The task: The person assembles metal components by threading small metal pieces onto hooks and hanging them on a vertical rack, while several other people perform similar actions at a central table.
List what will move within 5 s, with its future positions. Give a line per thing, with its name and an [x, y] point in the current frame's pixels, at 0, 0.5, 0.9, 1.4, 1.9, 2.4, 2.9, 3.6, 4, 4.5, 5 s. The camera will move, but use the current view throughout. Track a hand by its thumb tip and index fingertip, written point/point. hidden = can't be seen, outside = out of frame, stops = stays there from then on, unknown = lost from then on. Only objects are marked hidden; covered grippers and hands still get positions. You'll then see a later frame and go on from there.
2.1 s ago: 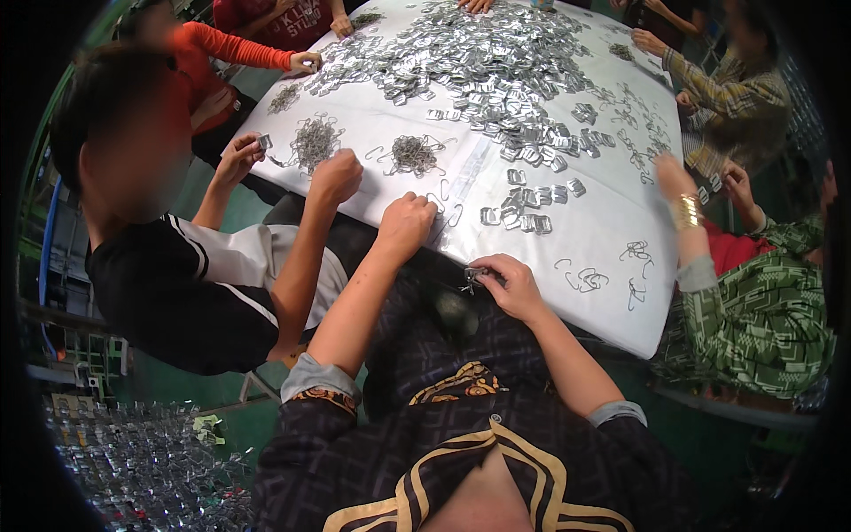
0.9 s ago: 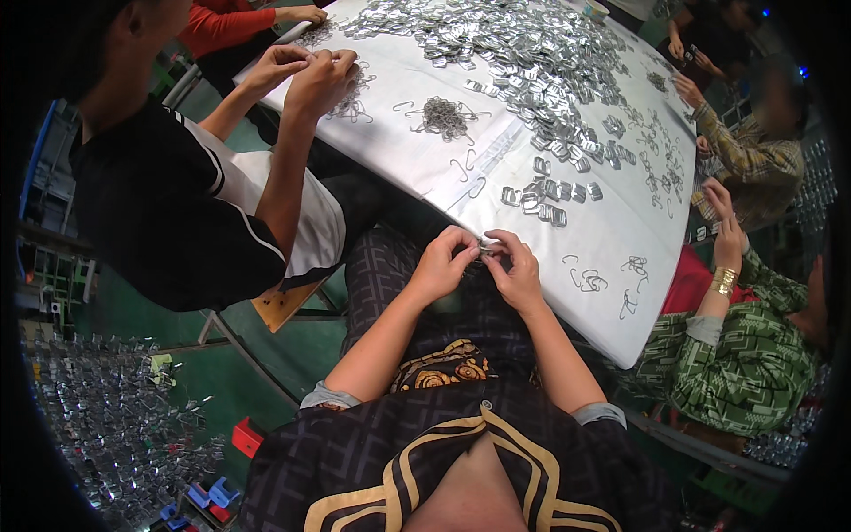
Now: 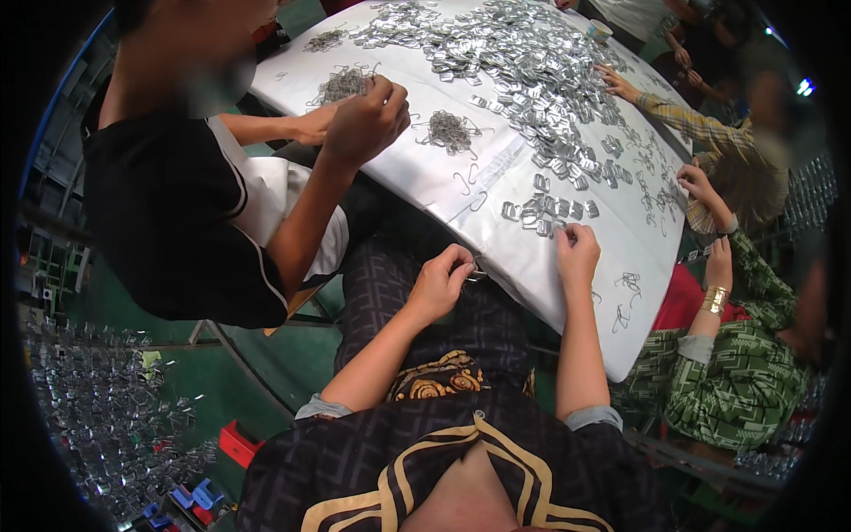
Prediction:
silver metal buckle: [558, 230] [487, 249] [487, 257] [484, 268] [484, 266] [481, 264] hidden hidden hidden hidden hidden
silver metal buckle: [544, 229] [544, 229] [544, 229] [544, 229] [544, 229] [544, 229] [547, 230] [490, 258] [489, 268] [478, 276] [480, 267]
wire hook: [479, 201] [479, 201] [479, 201] [482, 193] [469, 211] [472, 248] [478, 262] hidden hidden hidden hidden
wire hook: hidden hidden hidden hidden [462, 184] [462, 184] [462, 184] [462, 184] [462, 184] [466, 189] [468, 255]
left hand: [470, 265]/[467, 262] [472, 263]/[469, 258] [470, 267]/[470, 263] [482, 212]/[481, 211] [469, 224]/[468, 222] [468, 259]/[468, 256] [468, 268]/[471, 265] [472, 277]/[470, 271] [452, 200]/[460, 183] [460, 206]/[458, 205] [464, 268]/[460, 267]
right hand: [556, 232]/[560, 230] [490, 252]/[493, 246] [490, 260]/[493, 255] [482, 273]/[490, 274] [484, 276]/[491, 277] [478, 273]/[482, 272] [542, 234]/[556, 223] [495, 263]/[495, 254] [493, 271]/[495, 261] [484, 280]/[486, 271] [483, 275]/[487, 270]

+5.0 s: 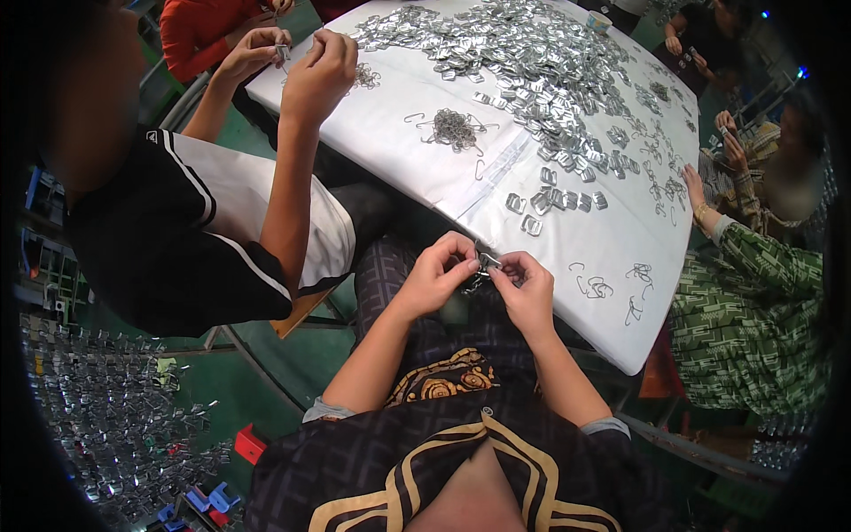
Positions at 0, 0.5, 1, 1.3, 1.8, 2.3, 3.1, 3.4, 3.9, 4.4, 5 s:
chain of metal buckles and hooks: [481, 271] [479, 268] [454, 265] [446, 258] [447, 256] [447, 255] [446, 263] [448, 258] [449, 259] [449, 258] [446, 266]
wire hook: [476, 249] [475, 247] [452, 240] hidden hidden hidden hidden hidden hidden hidden hidden
left hand: [474, 262]/[470, 262] [472, 255]/[473, 254] [447, 251]/[446, 251] [441, 247]/[439, 247] [440, 245]/[437, 244] [441, 245]/[439, 243] [443, 249]/[439, 247] stops
right hand: [493, 269]/[498, 265] [480, 279]/[482, 264] [340, 425]/[335, 413] [339, 425]/[336, 415] [337, 426]/[343, 410] [332, 404]/[349, 395] [335, 412]/[336, 395] [345, 397]/[335, 381] outside [451, 431]/[400, 412] [523, 225]/[539, 220]

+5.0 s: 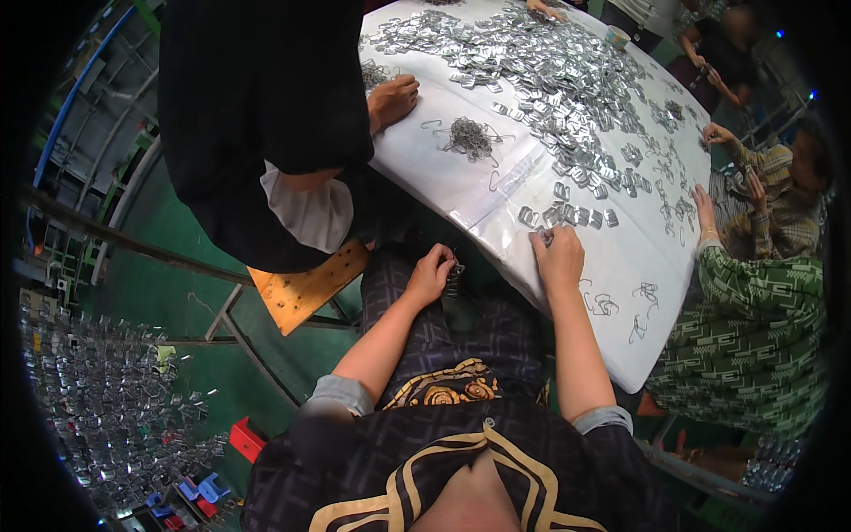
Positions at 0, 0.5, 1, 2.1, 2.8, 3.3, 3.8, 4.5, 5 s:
chain of metal buckles and hooks: [453, 274] [482, 280] [484, 288] [496, 284] [497, 277] [510, 270] [524, 259] [527, 272] [491, 279]
silver metal buckle: [547, 237] [508, 255] [495, 270] [492, 258] [504, 264] hidden hidden hidden hidden
wire hook: [493, 180] [493, 180] [493, 180] [478, 175] [496, 260] hidden hidden hidden [489, 270]
left hand: [450, 261]/[447, 259] [475, 275]/[473, 272] [478, 282]/[477, 276] [471, 180]/[467, 180] [490, 263]/[488, 262] [500, 263]/[500, 259] [512, 256]/[503, 256] [511, 269]/[504, 266] [481, 279]/[482, 274]
right hand: [533, 238]/[549, 234] [511, 259]/[510, 252] [498, 275]/[502, 270] [491, 267]/[495, 260] [504, 272]/[507, 266] [514, 270]/[515, 268] [526, 248]/[531, 246] [536, 249]/[536, 244] [527, 225]/[537, 212]

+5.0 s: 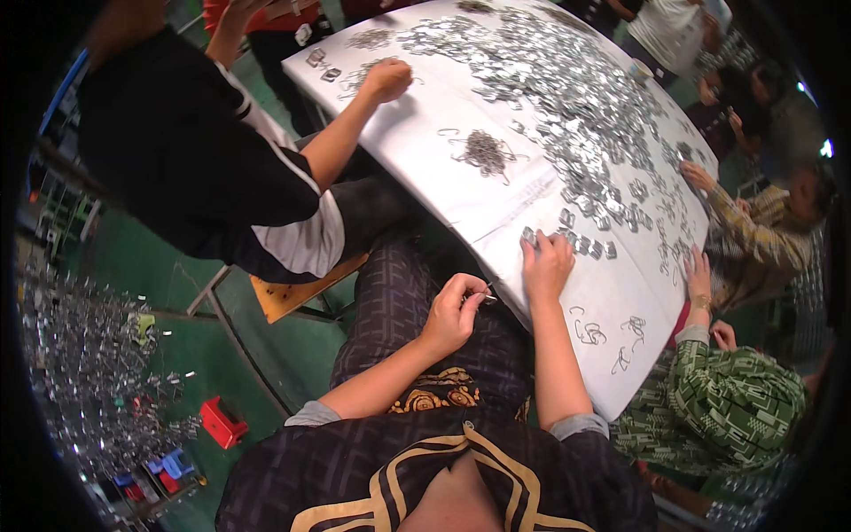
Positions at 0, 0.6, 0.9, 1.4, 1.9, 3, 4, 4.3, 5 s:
chain of metal buckles and hooks: [488, 295] [490, 282] [481, 284] [482, 286] [493, 280] [490, 276] [484, 273] stops
silver metal buckle: [529, 237] [499, 265] [489, 270] [493, 274] [500, 277] hidden hidden hidden hidden
left hand: [478, 294]/[480, 289] [475, 280]/[478, 274] [469, 284]/[471, 278] [468, 285]/[470, 280] [472, 193]/[471, 177] [519, 186]/[527, 174] [499, 218]/[495, 219] [508, 213]/[506, 212] [571, 289]/[573, 285]
right hand: [527, 245]/[539, 234] [499, 275]/[499, 274] [492, 279]/[494, 277] [494, 283]/[497, 281] [496, 286]/[501, 284] [494, 282]/[501, 284] [485, 280]/[492, 279] [485, 278]/[493, 278] [476, 277]/[480, 271]

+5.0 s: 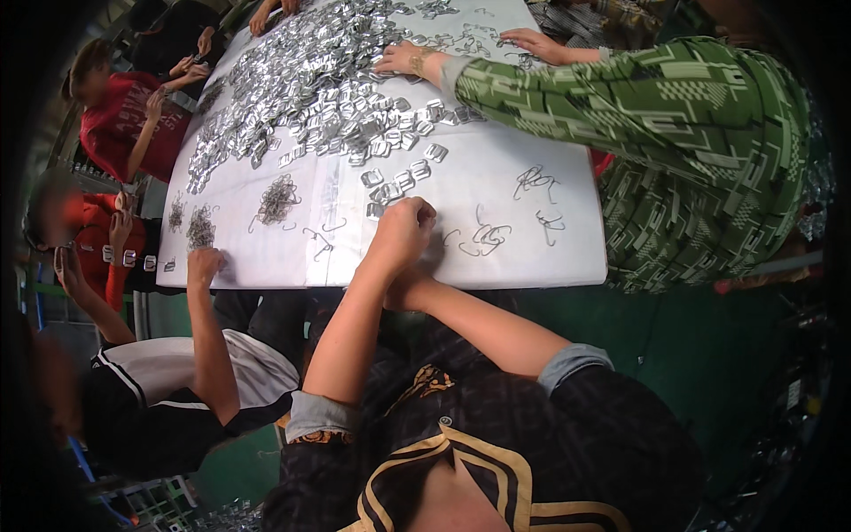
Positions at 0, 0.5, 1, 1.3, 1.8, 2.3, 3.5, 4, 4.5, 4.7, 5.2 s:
chain of metal buckles and hooks: [354, 285] [352, 284] [356, 289] [362, 289] [364, 285] [358, 286] [368, 293] [363, 298] [358, 311] [361, 313] [368, 301]
silver metal buckle: [376, 210] [376, 210] [376, 210] [376, 210] [376, 210] [376, 210] [376, 210] [376, 210] [376, 210] [384, 190] [356, 289]
wire hook: hidden hidden hidden hidden hidden hidden [318, 238] [353, 294] [349, 301] [352, 302] hidden
left hand: [431, 220]/[432, 214] [461, 218]/[469, 188] [467, 233]/[474, 212] [432, 227]/[440, 205] [293, 244]/[293, 236] [293, 224]/[294, 226] [320, 246]/[318, 248] [349, 299]/[347, 299] [348, 310]/[347, 310] [351, 312]/[350, 311] [358, 309]/[355, 305]
right hand: [367, 288]/[368, 279] [358, 287]/[366, 278] [362, 292]/[368, 282] [368, 290]/[373, 282] [369, 286]/[374, 281] [364, 291]/[370, 285] [368, 285]/[375, 280] [369, 295]/[373, 290] [381, 224]/[384, 208] [385, 205]/[388, 194] [365, 288]/[368, 284]

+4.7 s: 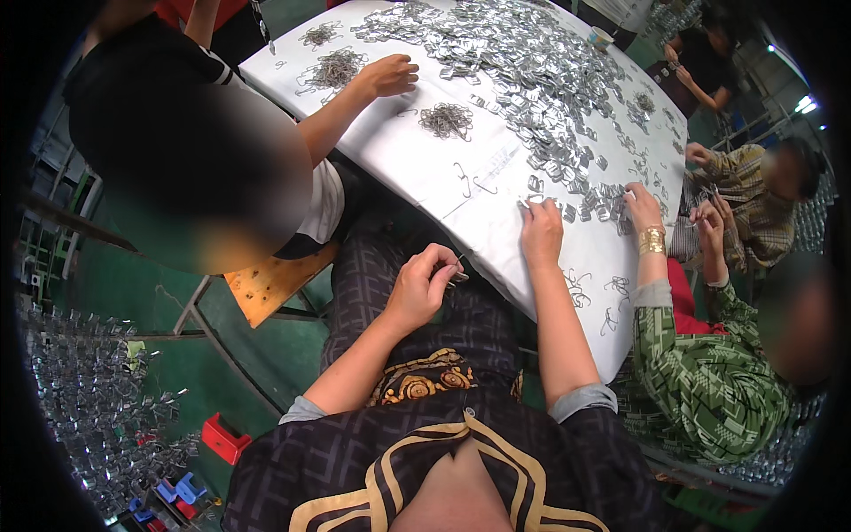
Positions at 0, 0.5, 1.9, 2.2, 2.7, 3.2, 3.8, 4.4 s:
chain of metal buckles and hooks: [459, 275] [471, 271] [470, 271] [471, 268] [469, 270] [474, 269] [473, 277] [478, 272]
silver metal buckle: [533, 203] [477, 256] [481, 262] [479, 261] hidden hidden hidden hidden
silver metal buckle: hidden [538, 203] [538, 203] [538, 203] [538, 203] [488, 236] [511, 251] [487, 255]
wire hook: [460, 170] [460, 170] [481, 241] [475, 249] [475, 262] hidden hidden hidden
left hand: [451, 267]/[451, 265] [456, 269]/[457, 265] [474, 242]/[470, 240] [464, 255]/[463, 252] [459, 259]/[462, 255] [464, 263]/[465, 257] [465, 271]/[466, 264] [467, 271]/[469, 265]
right hand: [521, 211]/[529, 206] [481, 261]/[480, 259] [483, 273]/[484, 270] [478, 270]/[479, 266] [529, 215]/[537, 209] [496, 241]/[497, 240] [497, 255]/[500, 250] [484, 266]/[488, 266]

